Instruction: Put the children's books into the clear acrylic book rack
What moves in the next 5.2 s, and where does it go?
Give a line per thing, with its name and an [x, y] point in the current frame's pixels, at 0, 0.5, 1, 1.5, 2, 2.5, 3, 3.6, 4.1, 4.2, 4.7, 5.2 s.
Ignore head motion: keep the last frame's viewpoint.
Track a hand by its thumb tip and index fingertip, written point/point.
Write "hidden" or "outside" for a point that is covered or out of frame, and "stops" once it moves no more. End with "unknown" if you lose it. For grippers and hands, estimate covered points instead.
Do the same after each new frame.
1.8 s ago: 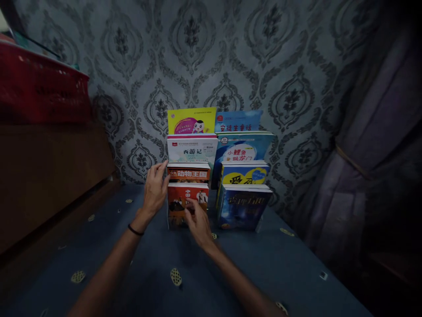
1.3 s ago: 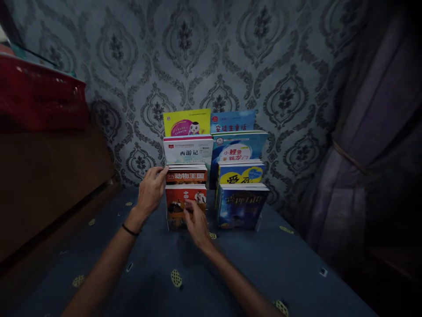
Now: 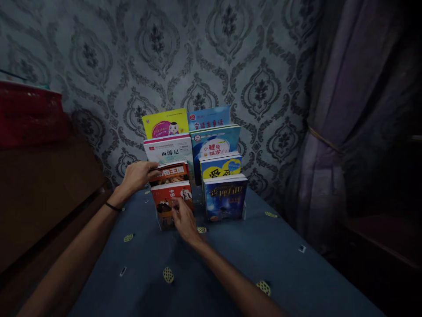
orange and black animal book with lion cover (动物王国): [169, 175] [120, 116] [153, 193] [166, 198] [171, 205] [174, 203] [172, 206] [174, 206] stops
left hand: [158, 170]/[155, 173] [87, 109]/[76, 122] [133, 184]/[125, 192] [148, 191]/[142, 198] [154, 193]/[152, 199] [156, 194]/[156, 181] [153, 198]/[147, 182] [153, 197]/[154, 186] [155, 197]/[159, 185] [156, 196]/[159, 185] [156, 199]/[156, 184] [155, 202]/[153, 190]
right hand: [175, 209]/[170, 201] [174, 203]/[170, 200] [194, 180]/[177, 193] [188, 193]/[177, 194] [188, 206]/[184, 198] [191, 212]/[189, 210] [191, 212]/[189, 208] [190, 202]/[187, 199] [187, 198]/[183, 179] [188, 195]/[182, 180] [187, 195]/[182, 187] [184, 201]/[183, 200]

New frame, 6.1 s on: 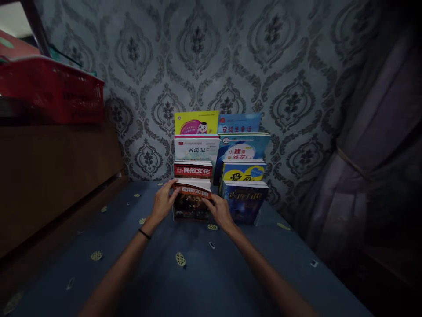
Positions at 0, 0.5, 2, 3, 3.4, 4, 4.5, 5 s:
left hand: [178, 189]/[179, 180] [193, 183]/[193, 181] [172, 188]/[172, 187] [178, 188]/[179, 190] [176, 189]/[177, 191] [177, 180]/[180, 181] [177, 178]/[182, 181] [168, 177]/[177, 177]
right hand: [203, 198]/[200, 196] [203, 200]/[200, 197] [208, 190]/[205, 181] [208, 181]/[206, 186] [206, 183]/[204, 186] [205, 184]/[203, 185] [206, 186]/[202, 185] [207, 181]/[204, 182]

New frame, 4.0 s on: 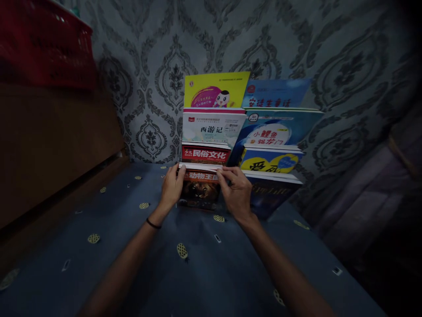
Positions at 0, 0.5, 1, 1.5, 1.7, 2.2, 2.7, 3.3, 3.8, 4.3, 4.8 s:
left hand: [182, 166]/[186, 166] [183, 163]/[188, 166] [172, 161]/[182, 161] [180, 163]/[183, 161] [179, 163]/[184, 161] [182, 160]/[186, 153] [181, 156]/[184, 163] [181, 156]/[184, 157] [177, 156]/[179, 152] [177, 168]/[180, 161] [235, 205]/[236, 189]
right hand: [218, 172]/[214, 174] [218, 175]/[213, 173] [221, 169]/[217, 170] [219, 167]/[220, 165] [219, 167]/[222, 163] [220, 167]/[217, 164] [220, 166]/[213, 168] [220, 166]/[218, 162] [221, 168]/[222, 161] [261, 201]/[256, 186] [287, 200]/[288, 191]

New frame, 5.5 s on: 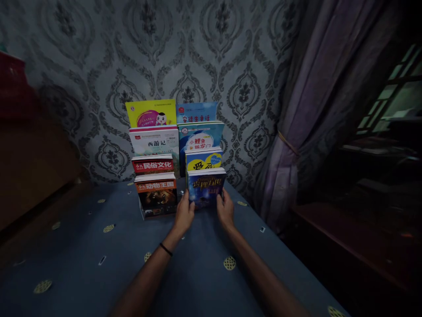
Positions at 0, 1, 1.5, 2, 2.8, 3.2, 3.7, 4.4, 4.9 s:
right hand: [218, 194]/[219, 185] [224, 148]/[217, 149] [221, 151]/[215, 148] [221, 145]/[217, 144] [214, 132]/[211, 123] [181, 133]/[175, 125] [175, 111]/[172, 108] [168, 130]/[166, 128] [168, 131]/[163, 126]

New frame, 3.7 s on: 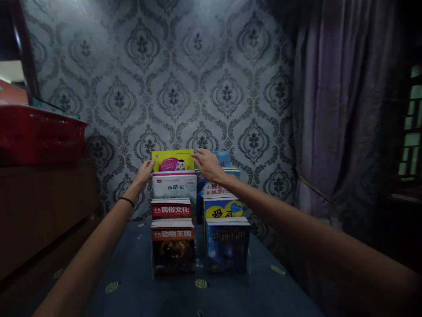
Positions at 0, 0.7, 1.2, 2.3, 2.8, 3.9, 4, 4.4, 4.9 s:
right hand: [193, 160]/[191, 156] [186, 176]/[184, 173] [188, 178]/[183, 173] [183, 265]/[191, 244] [183, 243]/[188, 231] [180, 212]/[184, 208] [180, 212]/[184, 209] [180, 212]/[184, 212] [182, 213]/[184, 213]

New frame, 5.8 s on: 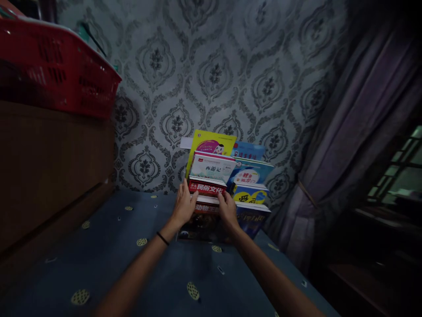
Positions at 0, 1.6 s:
right hand: [219, 193]/[216, 190] [226, 180]/[216, 185]

